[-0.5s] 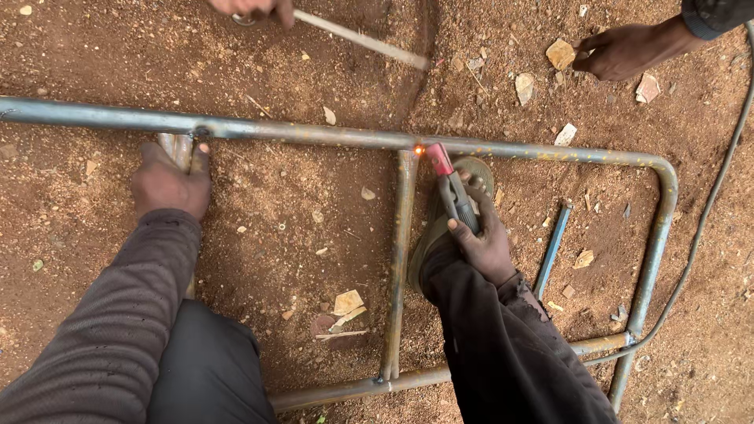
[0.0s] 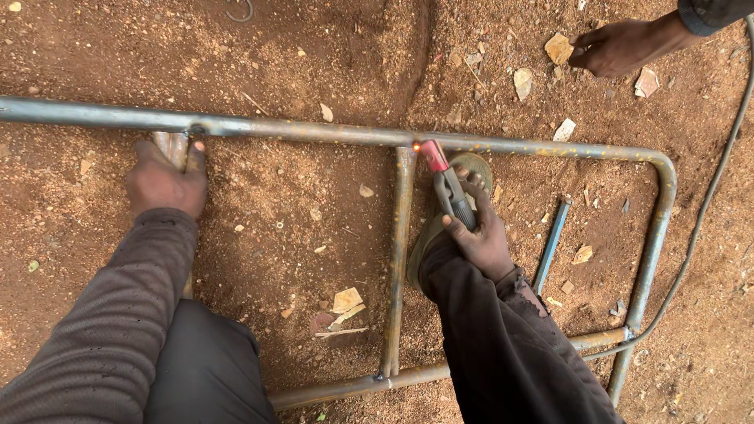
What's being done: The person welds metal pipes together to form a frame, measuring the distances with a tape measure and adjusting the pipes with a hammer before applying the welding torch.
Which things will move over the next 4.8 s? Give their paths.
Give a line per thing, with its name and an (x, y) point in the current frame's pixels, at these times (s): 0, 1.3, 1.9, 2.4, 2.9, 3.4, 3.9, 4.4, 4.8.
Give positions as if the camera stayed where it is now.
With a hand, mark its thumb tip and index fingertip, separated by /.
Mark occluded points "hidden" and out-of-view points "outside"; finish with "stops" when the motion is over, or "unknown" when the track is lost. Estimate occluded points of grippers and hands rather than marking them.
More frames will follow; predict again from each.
welding electrode holder with red tip: (447, 183) (449, 183) (442, 186) (439, 187) (507, 205) (585, 227) (633, 273) (591, 278) (583, 290)
left hand: (198, 151)/(170, 158) (195, 154)/(167, 159) (200, 156)/(170, 166) (199, 156)/(167, 164) (196, 162)/(166, 168) (193, 146)/(167, 147) (186, 145)/(157, 152) (174, 154)/(148, 152) (167, 157)/(143, 147)
right hand: (446, 218)/(463, 184) (446, 221)/(465, 185) (441, 221)/(461, 186) (433, 223)/(459, 186) (431, 228)/(453, 191) (562, 265)/(556, 233) (607, 269)/(609, 274) (564, 288)/(591, 297) (568, 299)/(582, 300)

